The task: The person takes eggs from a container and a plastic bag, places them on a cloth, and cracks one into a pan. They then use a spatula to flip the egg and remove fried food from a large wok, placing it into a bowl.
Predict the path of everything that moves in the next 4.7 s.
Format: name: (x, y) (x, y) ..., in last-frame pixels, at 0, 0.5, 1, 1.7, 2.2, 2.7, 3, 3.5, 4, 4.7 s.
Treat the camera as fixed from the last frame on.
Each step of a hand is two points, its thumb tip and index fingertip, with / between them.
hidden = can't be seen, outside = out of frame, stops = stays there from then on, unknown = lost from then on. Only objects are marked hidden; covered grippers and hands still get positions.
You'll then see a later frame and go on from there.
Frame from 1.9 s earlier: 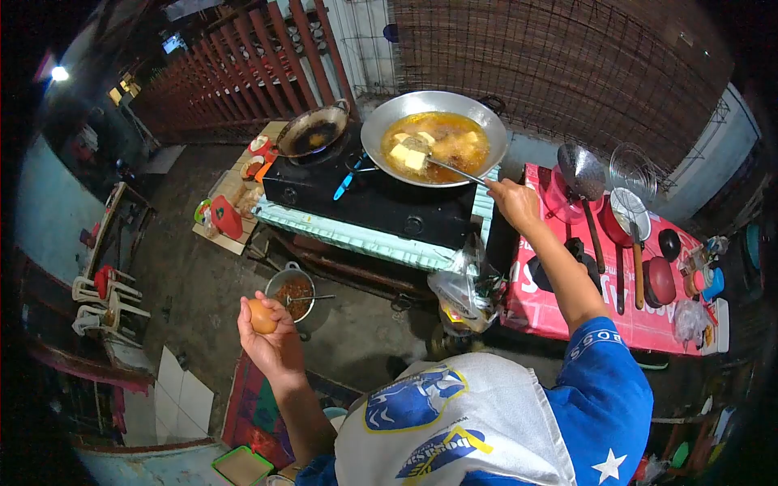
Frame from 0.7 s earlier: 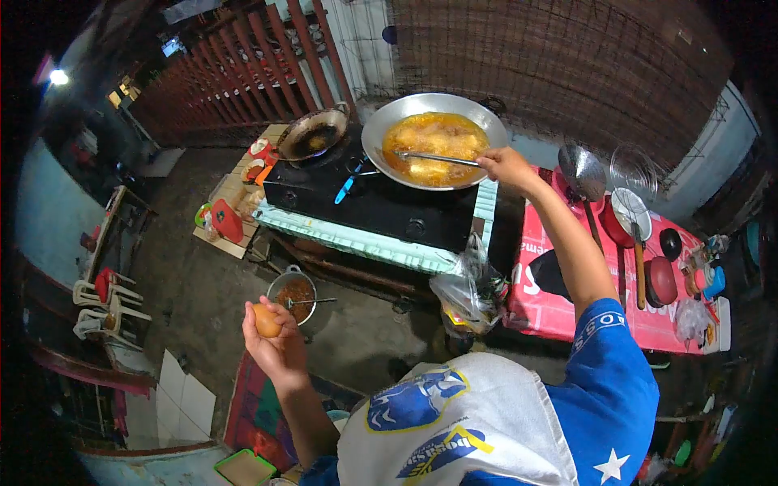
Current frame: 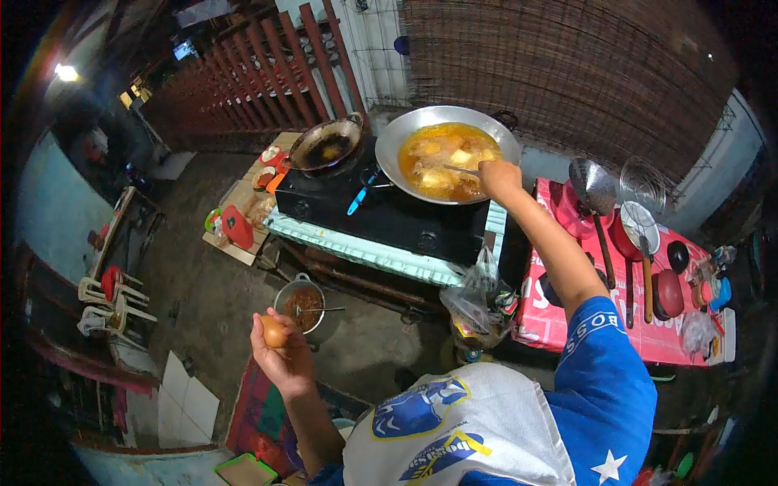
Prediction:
brown egg: (274, 332) (276, 330) (281, 327) (283, 320) (277, 312) (296, 276) (322, 256) (471, 239) (599, 263) (597, 365)
long metal spatula: (457, 169) (476, 161) (509, 157) (490, 133) (487, 133) (471, 165) (470, 161) (610, 225) (610, 228) (606, 234)
left hand: (254, 320)/(260, 314) (258, 318)/(261, 308) (264, 316)/(266, 306) (264, 308)/(272, 302) (259, 299)/(268, 294) (285, 260)/(291, 256) (312, 239)/(319, 235) (464, 220)/(472, 216) (602, 246)/(607, 249) (614, 347)/(613, 359)
right hand: (484, 174)/(485, 173) (499, 169)/(502, 170) (537, 173)/(530, 178) (517, 152)/(515, 148) (529, 168)/(520, 153) (506, 214)/(498, 192) (504, 210)/(504, 200) (620, 253)/(620, 246) (623, 255)/(622, 253) (460, 406)/(464, 406)

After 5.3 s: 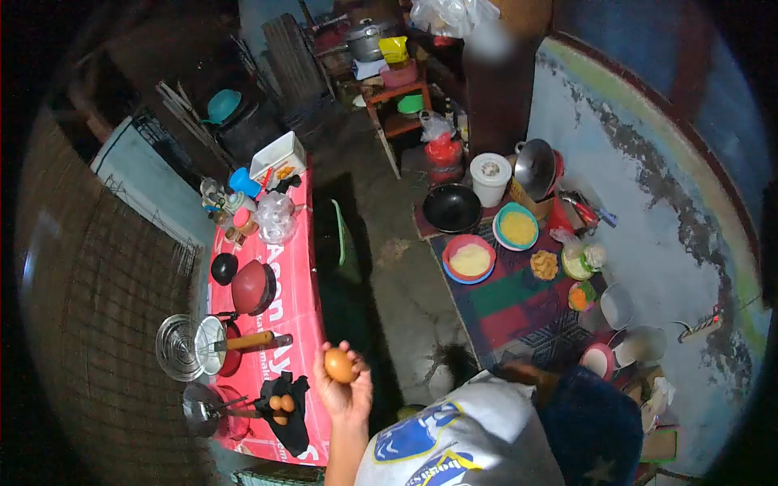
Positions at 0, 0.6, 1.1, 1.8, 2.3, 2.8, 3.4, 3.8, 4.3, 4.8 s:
brown egg: (339, 366) (333, 196) (307, 120) (309, 110) (273, 149) (273, 321) outside outside outside outside
knife with brown handle: hidden hidden hidden hidden (326, 63) (250, 266) outside outside outside outside
left hand: (314, 353)/(325, 349) (318, 189)/(327, 184) (301, 115)/(303, 117) (305, 109)/(306, 112) (266, 145)/(266, 150) (270, 317)/(264, 330) outside outside outside outside
right hand: (505, 372)/(511, 372) (415, 227)/(417, 229) (389, 140)/(392, 139) (378, 89)/(382, 89) (323, 67)/(321, 72) (240, 270)/(228, 280) outside outside outside outside

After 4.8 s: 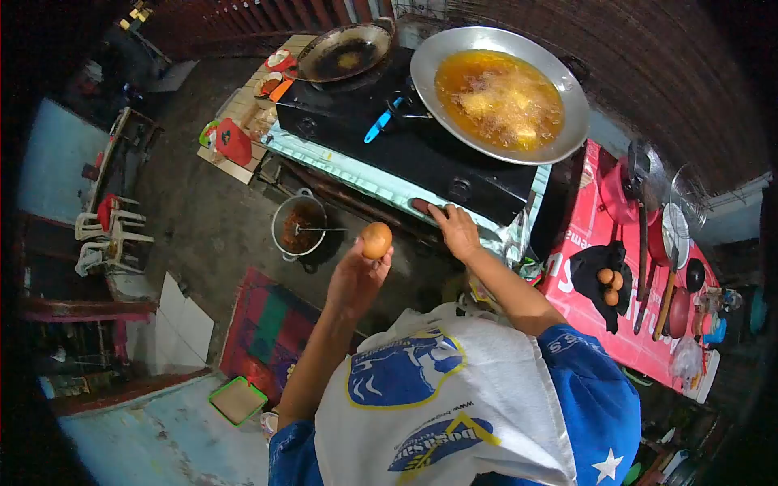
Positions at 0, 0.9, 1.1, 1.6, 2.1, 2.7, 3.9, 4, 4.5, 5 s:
brown egg: (376, 241) (271, 133) (274, 76) (326, 34) (334, 38) (322, 30) (295, 29) (292, 53) (390, 251) (542, 322)
left hand: (355, 240)/(374, 233) (273, 138)/(284, 130) (279, 83)/(289, 75) (331, 43)/(333, 36) (338, 49)/(339, 41) (324, 41)/(328, 28) (295, 34)/(302, 26) (291, 63)/(296, 49) (362, 255)/(384, 223) (499, 325)/(511, 309)
right hand: (446, 228)/(433, 207) (282, 139)/(284, 124) (282, 81)/(285, 75) (328, 40)/(333, 31) (340, 43)/(339, 39) (340, 35)/(332, 27) (300, 43)/(312, 29) (294, 72)/(308, 54) (389, 263)/(406, 245) (533, 326)/(542, 317)

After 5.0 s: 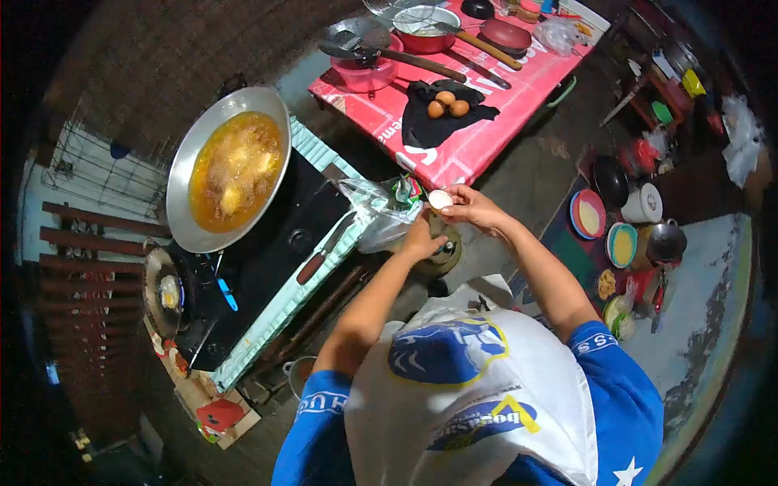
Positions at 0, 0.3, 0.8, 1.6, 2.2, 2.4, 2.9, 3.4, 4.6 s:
brown egg: (440, 200) (420, 202) (414, 226) (414, 226) hidden hidden hidden hidden hidden
long metal spatula: (379, 55) (379, 55) (379, 55) (379, 55) (379, 55) (379, 55) (379, 55) (379, 55) outside
large metal skimmer with dark wooden handle: (368, 44) (368, 44) (368, 44) (368, 44) (368, 44) (368, 44) (368, 44) (368, 44) (224, 74)
clear plastic bag of rubbish: (387, 213) (387, 217) (392, 221) (405, 214) (395, 220) (388, 232) (393, 227) (399, 216) (398, 224)
left hand: (442, 239)/(431, 221) (446, 244)/(439, 236) (427, 251)/(430, 246) (416, 247)/(414, 238) (417, 254)/(414, 247) (414, 268)/(413, 261) (417, 260)/(410, 259) (407, 220)/(404, 221) (340, 123)/(322, 132)
right hand: (443, 210)/(441, 195) (426, 213)/(419, 195) (424, 212)/(431, 212) (444, 188)/(441, 182) (419, 235)/(394, 229) (417, 255)/(389, 247) (405, 206)/(396, 202) (411, 80)/(407, 71) (435, 8)/(427, 11)

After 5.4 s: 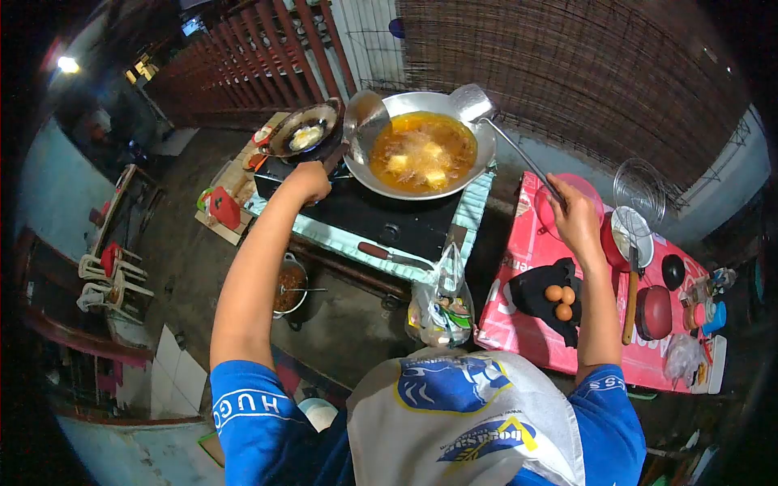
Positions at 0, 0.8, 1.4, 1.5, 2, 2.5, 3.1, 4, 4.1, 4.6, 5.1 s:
long metal spatula: (508, 142) (489, 140) (456, 139) (458, 133) (472, 171) (498, 132) (464, 133) (477, 127) (483, 126) (460, 127) (491, 160)
large metal skimmer with dark wooden handle: (360, 130) (382, 148) (394, 153) (394, 155) (398, 157) (406, 157) (415, 156) (421, 162) stops
left hand: (320, 186)/(316, 173) (343, 197)/(344, 194) (343, 200)/(347, 192) (340, 200)/(345, 192) (338, 202)/(342, 197) (365, 205)/(364, 207) (376, 208)/(376, 210) (387, 212)/(386, 214) (386, 211)/(386, 214) (381, 211)/(384, 210) (376, 209)/(380, 207)
right hand: (553, 196)/(551, 176) (515, 161)/(516, 161) (494, 162)/(490, 157) (504, 157)/(496, 149) (519, 178)/(517, 179) (533, 165)/(521, 146) (498, 158)/(490, 148) (501, 159)/(501, 155) (505, 154)/(504, 149) (504, 148)/(494, 141) (538, 166)/(530, 162)

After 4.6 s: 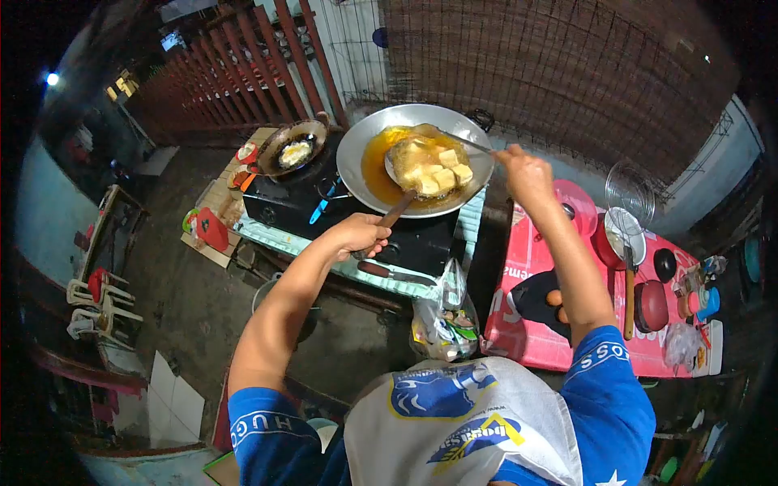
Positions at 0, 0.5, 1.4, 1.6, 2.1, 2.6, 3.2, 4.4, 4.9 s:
long metal spatula: (463, 142) (498, 176) (463, 138) (438, 131) (435, 132) (453, 144) (472, 136) (480, 139) (478, 137)
large metal skimmer with dark wooden handle: (421, 176) (422, 177) (417, 171) (415, 169) (413, 171) (406, 167) (408, 146) (428, 149) (428, 149)
left hand: (390, 233)/(391, 231) (385, 231)/(387, 229) (408, 229)/(404, 236) (411, 228)/(406, 235) (411, 228)/(408, 232) (412, 228)/(410, 234) (399, 211)/(400, 219) (403, 216)/(409, 224) (404, 215)/(405, 224)
right hand: (511, 164)/(501, 157) (549, 183)/(540, 179) (509, 165)/(498, 151) (478, 150)/(466, 140) (471, 148)/(462, 138) (499, 182)/(493, 165) (508, 190)/(507, 171) (517, 195)/(516, 174) (517, 197)/(515, 175)

